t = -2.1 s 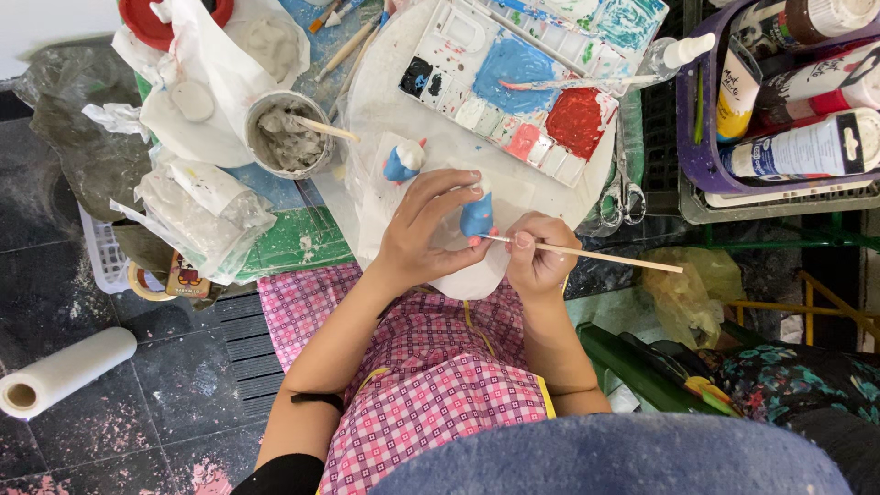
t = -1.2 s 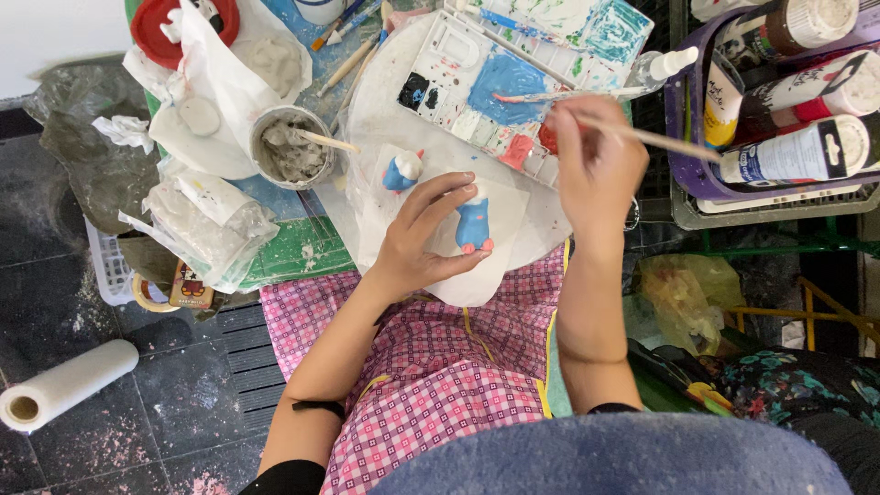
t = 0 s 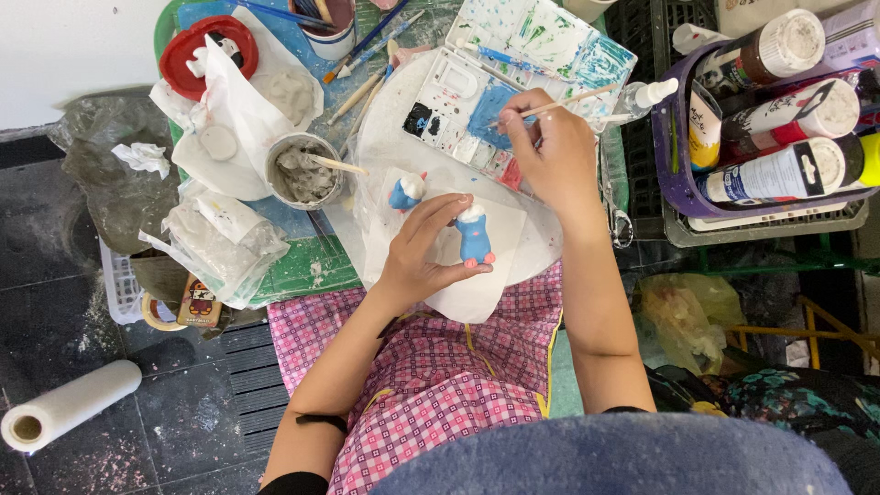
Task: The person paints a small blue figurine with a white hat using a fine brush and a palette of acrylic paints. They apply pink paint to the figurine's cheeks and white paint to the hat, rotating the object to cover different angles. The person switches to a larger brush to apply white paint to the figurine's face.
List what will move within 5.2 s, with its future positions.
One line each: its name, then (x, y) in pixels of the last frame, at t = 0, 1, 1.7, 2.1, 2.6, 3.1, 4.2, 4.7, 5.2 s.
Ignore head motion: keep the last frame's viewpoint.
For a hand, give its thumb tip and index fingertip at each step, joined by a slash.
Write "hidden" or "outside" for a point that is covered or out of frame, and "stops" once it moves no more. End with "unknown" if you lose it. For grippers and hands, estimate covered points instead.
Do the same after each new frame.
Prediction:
fine paintbrush with long wooden handle: (555, 106) (560, 110) (603, 191) (565, 191) (551, 187) (552, 193) (554, 215) (599, 272) (584, 289)
left hand: (487, 268)/(465, 203) (488, 270)/(466, 203) (485, 270)/(468, 199) (480, 286)/(481, 207) (478, 287)/(480, 207) (481, 288)/(481, 209) (482, 285)/(483, 212) stops
right hand: (507, 112)/(508, 115) (509, 118)/(505, 120) (555, 203)/(543, 207) (511, 227)/(502, 235) (496, 229)/(494, 239) (495, 231)/(492, 239) (490, 241)/(489, 244) (540, 266)/(549, 256) (525, 277)/(533, 270)

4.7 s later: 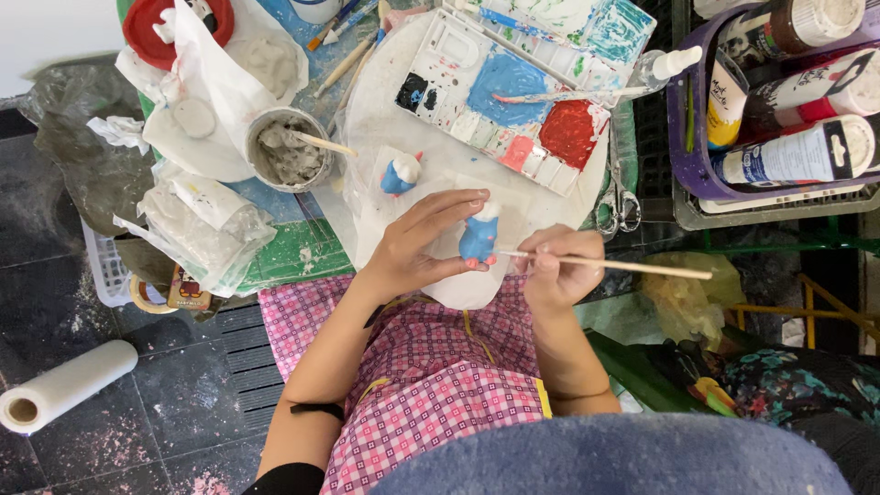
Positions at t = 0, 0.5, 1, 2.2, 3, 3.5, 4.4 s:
fine paintbrush with long wooden handle: (605, 264) (588, 281) (578, 301) (568, 321) (573, 320) (574, 318) (584, 318)
right hand: (542, 257)/(552, 245) (526, 268)/(534, 259) (513, 272)/(527, 267) (509, 280)/(526, 276) (511, 282)/(527, 275) (513, 280)/(526, 274) (521, 279)/(531, 274)

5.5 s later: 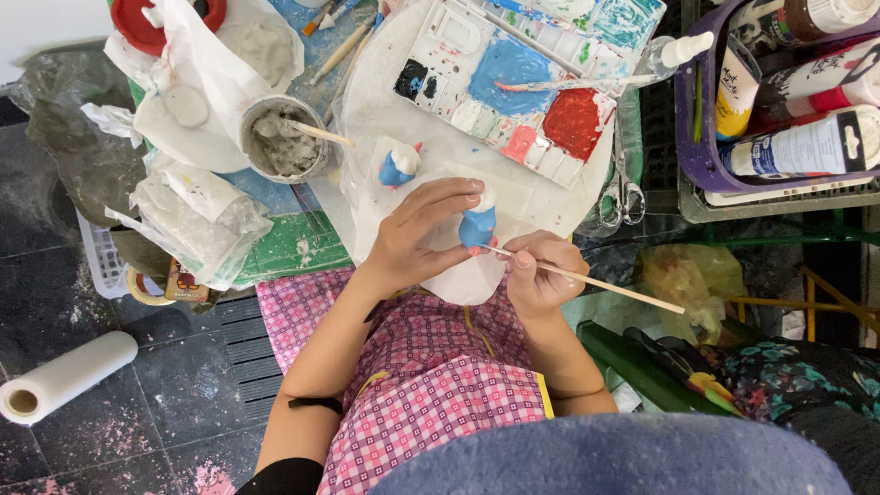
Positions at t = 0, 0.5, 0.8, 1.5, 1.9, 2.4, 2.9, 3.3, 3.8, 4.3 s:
fine paintbrush with long wooden handle: (584, 279) (608, 292) (594, 289) (566, 278) (549, 274) (561, 263) (579, 283) (571, 283) (571, 292) (570, 297)
left hand: (480, 250)/(475, 198) (481, 250)/(473, 196) (482, 246)/(472, 192) (485, 253)/(473, 184) (484, 259)/(473, 183) (482, 251)/(478, 173) stops
right hand: (521, 252)/(529, 249) (543, 269)/(553, 258) (549, 271)/(558, 251) (528, 246)/(545, 238) (480, 244)/(525, 232) (489, 239)/(534, 219) (536, 265)/(548, 251) (520, 261)/(532, 246) stops

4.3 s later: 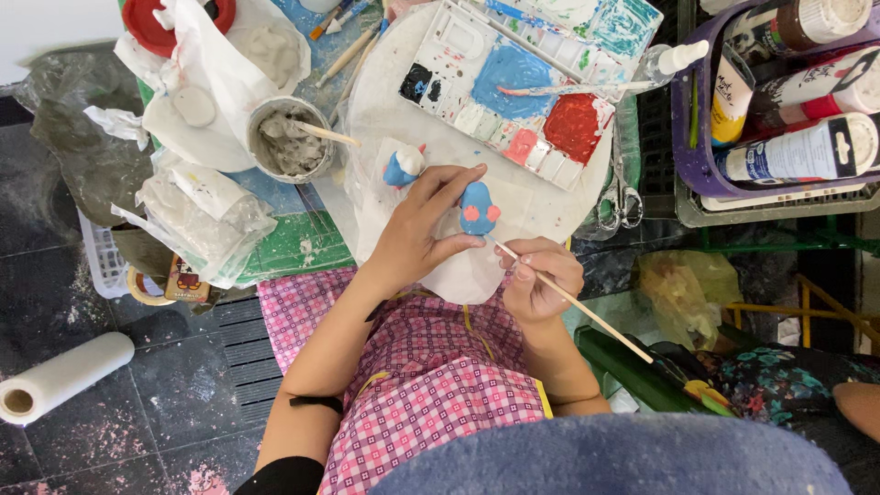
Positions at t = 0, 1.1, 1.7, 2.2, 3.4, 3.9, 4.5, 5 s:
fine paintbrush with long wooden handle: (571, 298) (564, 298) (566, 290) (577, 305) (567, 294) (577, 293) (595, 150) (575, 99)
right hand: (517, 264)/(533, 253) (503, 257)/(522, 252) (507, 249)/(523, 244) (517, 267)/(532, 254) (512, 256)/(525, 246) (523, 257)/(540, 245) (540, 131)/(544, 132) (530, 87)/(530, 93)

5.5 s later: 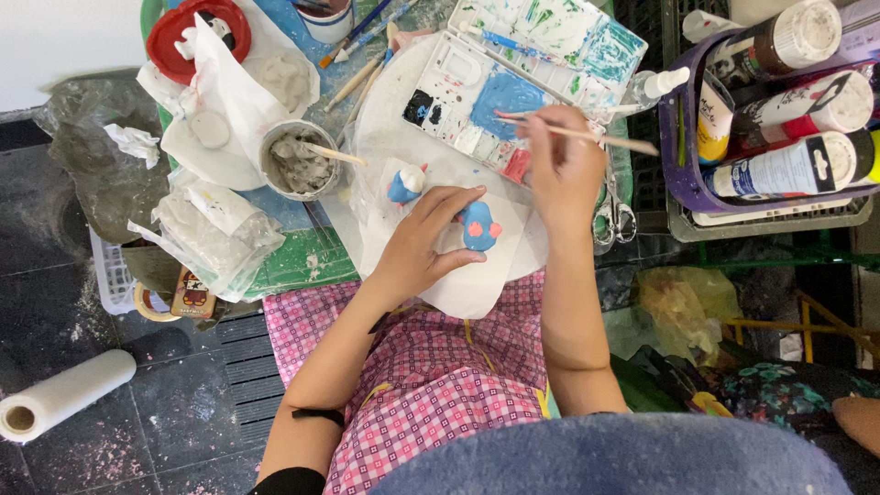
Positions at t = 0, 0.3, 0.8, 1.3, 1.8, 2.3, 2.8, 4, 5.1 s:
fine paintbrush with long wooden handle: (577, 135) (606, 275) (574, 282) (578, 289) (575, 284) (572, 291) (571, 303) (591, 304) (579, 306)
right hand: (537, 121)/(537, 118) (557, 253)/(558, 247) (517, 263)/(526, 254) (514, 262)/(529, 256) (506, 265)/(529, 254) (502, 259)/(526, 256) (502, 270)/(525, 264) (528, 271)/(543, 264) (523, 266)/(540, 259)

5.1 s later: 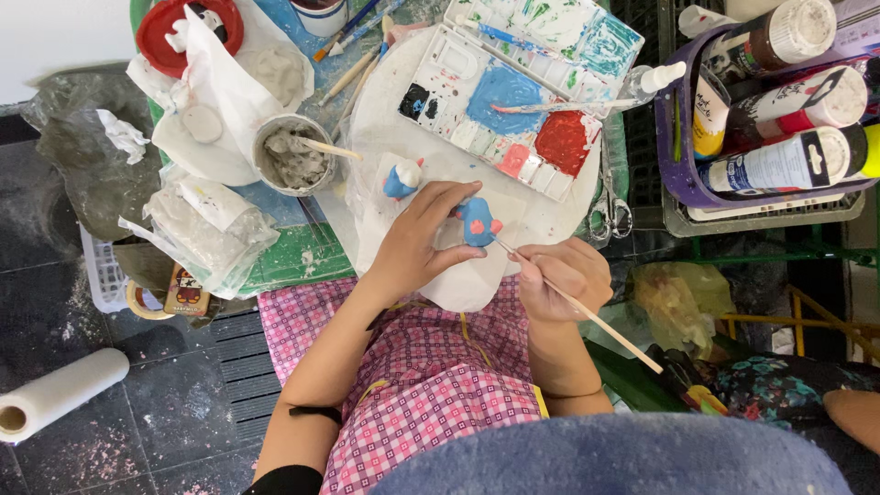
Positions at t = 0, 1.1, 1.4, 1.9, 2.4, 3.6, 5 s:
blue figurine with white hat and pink feet: (477, 223) (489, 238) (493, 229) (506, 233) (510, 229) (510, 236) (480, 232)
fine paintbrush with long wooden handle: (577, 304) (540, 263) (537, 249) (562, 251) (555, 239) (535, 243) (553, 307)
left hand: (482, 260)/(477, 183) (479, 256)/(478, 219) (469, 247)/(484, 225) (477, 286)/(448, 221) (440, 264)/(425, 236) (498, 264)/(481, 243) (484, 247)/(463, 255)
right hand: (522, 264)/(538, 257) (502, 248)/(538, 237) (485, 244)/(531, 235) (511, 245)/(548, 238) (520, 232)/(541, 228) (518, 248)/(511, 214) (525, 296)/(550, 280)

